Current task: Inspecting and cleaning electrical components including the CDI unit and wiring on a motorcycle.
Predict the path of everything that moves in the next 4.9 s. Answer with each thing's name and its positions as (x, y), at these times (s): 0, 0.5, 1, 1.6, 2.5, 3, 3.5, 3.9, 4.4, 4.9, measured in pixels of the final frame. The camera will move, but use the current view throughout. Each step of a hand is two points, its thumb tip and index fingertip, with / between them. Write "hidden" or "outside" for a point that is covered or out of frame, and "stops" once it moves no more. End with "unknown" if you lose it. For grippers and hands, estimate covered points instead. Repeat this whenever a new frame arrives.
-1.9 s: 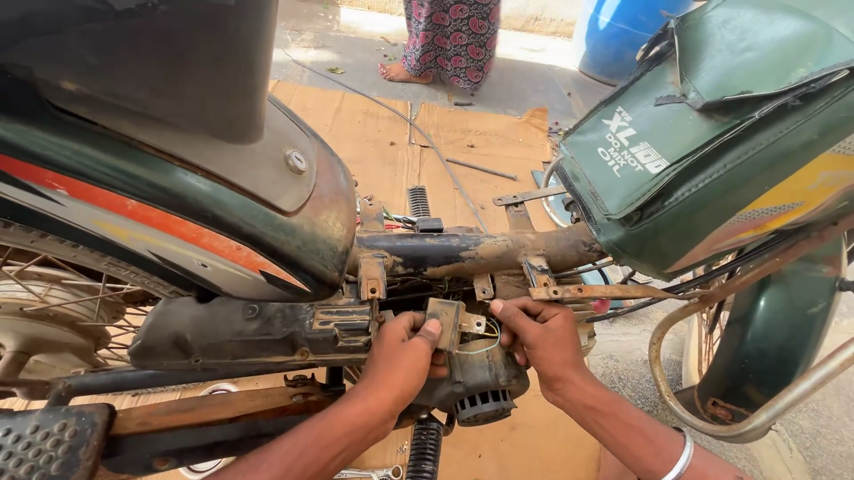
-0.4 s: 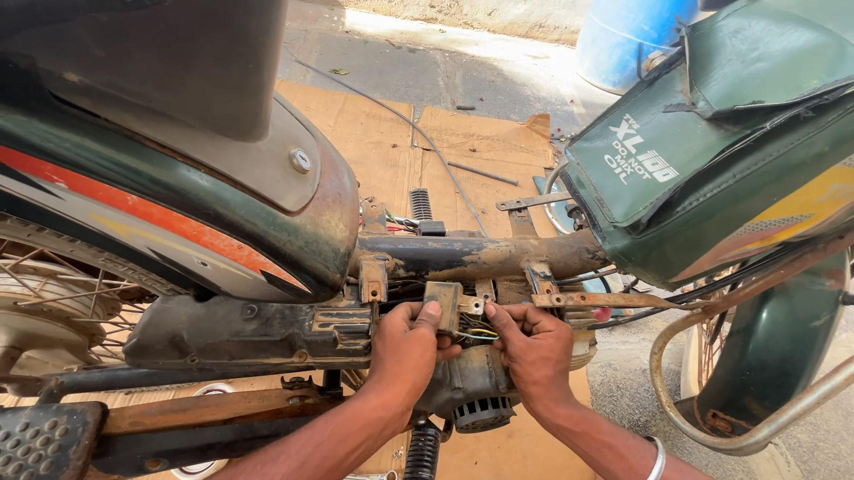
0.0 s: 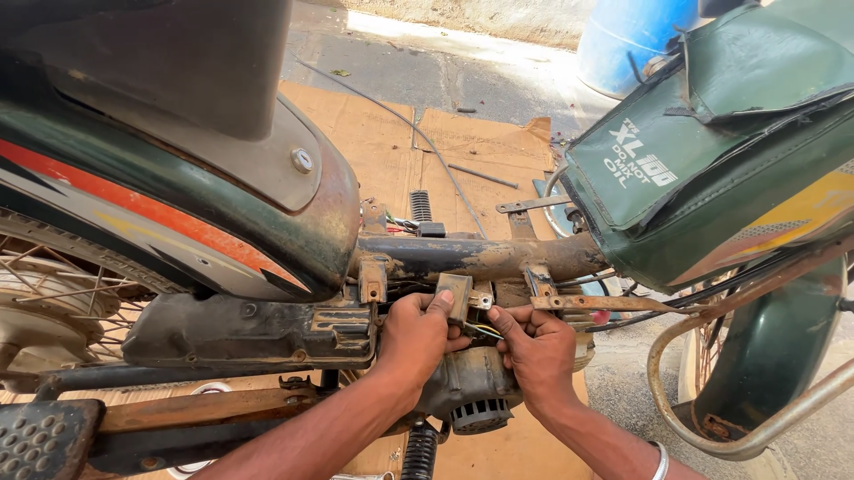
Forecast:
gray metal CDI box with mounting tab and teal wire: (456, 297) (450, 346) (330, 385) outside (388, 475) outside outside outside outside outside
left hand: (447, 292)/(457, 312) (437, 351)/(433, 336) (299, 380)/(330, 367) (363, 478)/outside (376, 454)/(384, 474) outside outside outside outside outside
right hand: (495, 312)/(492, 317) (541, 324)/(544, 341) outside outside outside outside outside outside outside outside

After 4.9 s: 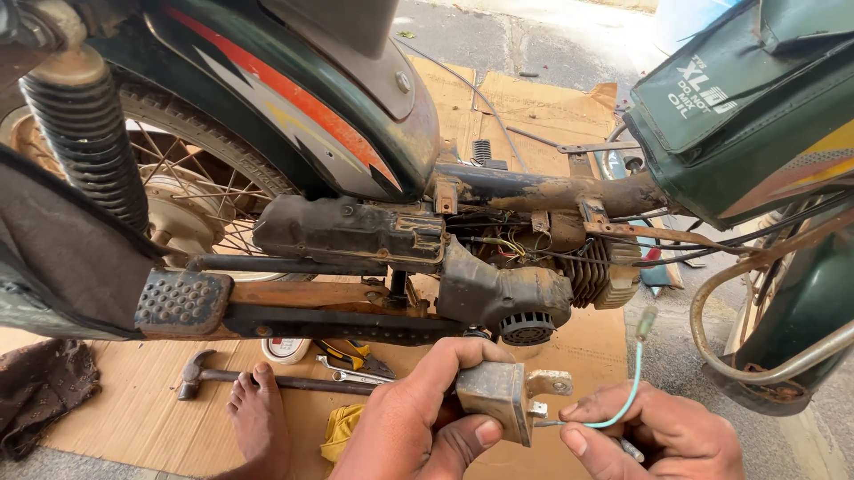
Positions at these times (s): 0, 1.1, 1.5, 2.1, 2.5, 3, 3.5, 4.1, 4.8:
gray metal CDI box with mounting tab and teal wire: (496, 399) (487, 391) (487, 387) (484, 372) (490, 376) (486, 379) (485, 382) (482, 387) (489, 406)
small silver bolt: (631, 451) (618, 469) hidden hidden hidden hidden hidden hidden hidden
left hand: (492, 422)/(497, 358) (485, 415)/(490, 347) (486, 417)/(490, 351) (486, 400)/(483, 334) (492, 399)/(489, 336) (485, 398)/(489, 341) (486, 395)/(488, 343) (480, 400)/(487, 348) (483, 413)/(496, 358)
right hand: (578, 434)/(587, 420) (559, 443)/(569, 421) (555, 443)/(565, 422) (565, 416)/(563, 384) (555, 410)/(554, 385) (557, 399)/(544, 391) (553, 400)/(540, 393) (553, 405)/(536, 406) (559, 420)/(550, 424)

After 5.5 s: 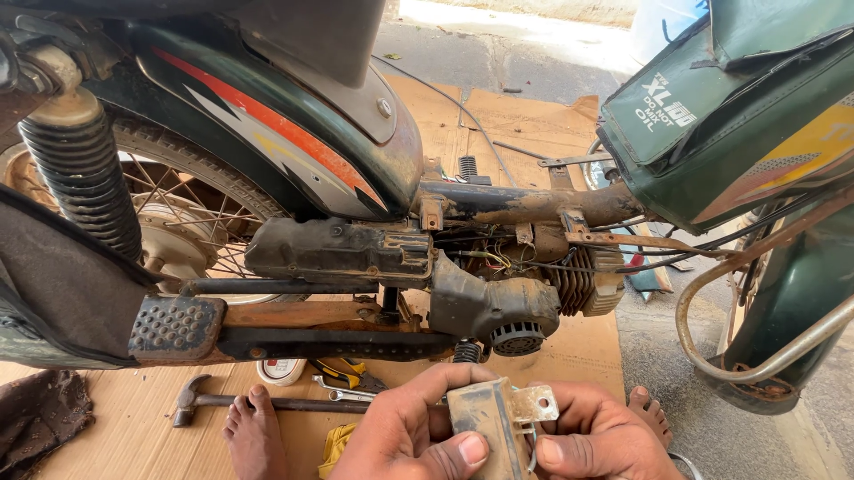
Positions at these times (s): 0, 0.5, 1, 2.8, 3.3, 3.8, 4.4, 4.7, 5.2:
gray metal CDI box with mounting tab and teal wire: (491, 425) (492, 428) (473, 407) (476, 422) (470, 415) (476, 413) (497, 431) (498, 429) (475, 418)
left hand: (482, 435)/(496, 383) (484, 438)/(499, 385) (474, 419)/(481, 369) (467, 431)/(476, 376) (463, 426)/(471, 373) (461, 429)/(473, 377) (479, 450)/(497, 400) (481, 456)/(496, 402) (455, 424)/(475, 389)
right hand: (549, 436)/(493, 405) (549, 439)/(495, 408) (529, 424)/(524, 421) unknown

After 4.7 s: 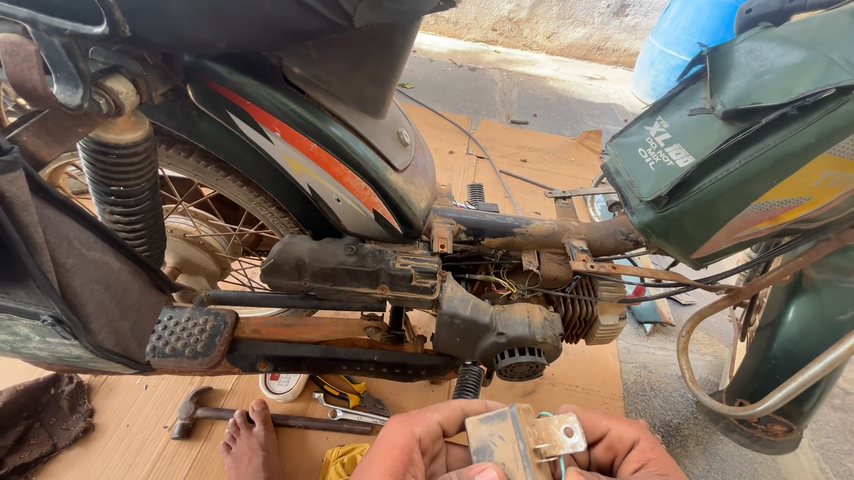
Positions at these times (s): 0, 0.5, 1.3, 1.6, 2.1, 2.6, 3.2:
gray metal CDI box with mounting tab and teal wire: (508, 443) (489, 428) (469, 414) (463, 408) (453, 400) (469, 427) (501, 441)
left hand: (495, 464)/(509, 414) (472, 432)/(489, 401) (463, 408)/(471, 372) (461, 403)/(462, 368) (453, 409)/(462, 358) (478, 431)/(474, 387) (485, 469)/(449, 451)
right hand: (570, 470)/(555, 424) (559, 449)/(562, 390) outside outside (562, 432)/(559, 449) outside outside

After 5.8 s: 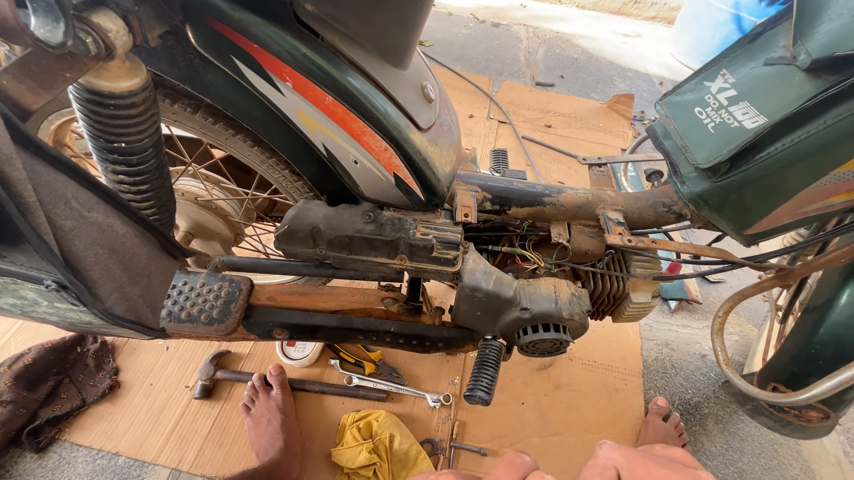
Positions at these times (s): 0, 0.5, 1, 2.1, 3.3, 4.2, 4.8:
gray metal CDI box with mounting tab and teal wire: hidden hidden hidden (598, 369) (490, 307) (568, 345) (549, 360)
left hand: (282, 391)/(273, 369) (284, 389)/(276, 375) (500, 441)/(478, 430) (598, 411)/(575, 353) (489, 303)/(493, 283) (516, 348)/(561, 325) (522, 383)/(564, 353)

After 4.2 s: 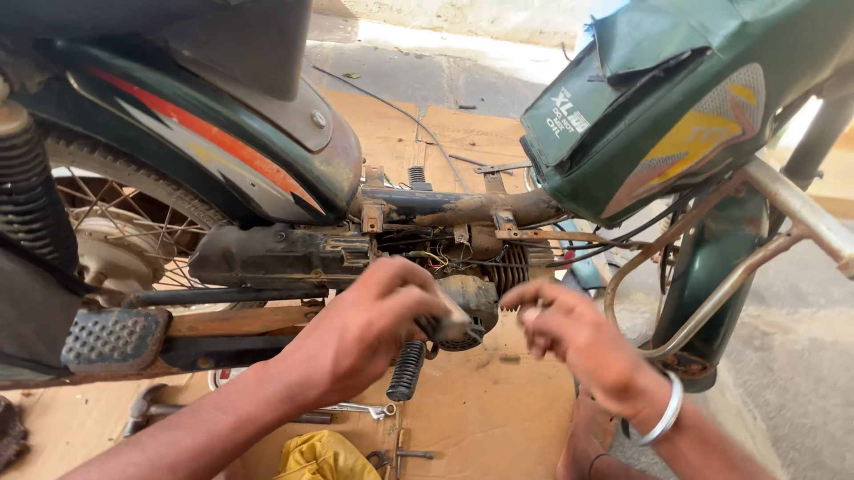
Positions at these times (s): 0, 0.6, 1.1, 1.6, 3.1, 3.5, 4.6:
gray metal CDI box with mounting tab and teal wire: (446, 320) (444, 339) (439, 258) (443, 270) (464, 255) (449, 231) (447, 233)
left hand: (405, 329)/(435, 303) (416, 361)/(447, 329) (442, 287)/(450, 238) (433, 285)/(454, 241) (452, 281)/(476, 240) (447, 249)/(461, 208) (451, 253)/(461, 213)
right hand: (529, 315)/(507, 307) (490, 344)/(490, 340) (507, 293)/(508, 275) (489, 270)/(483, 259) (488, 257)/(477, 248) (476, 234)/(477, 245) (469, 236)/(471, 235)

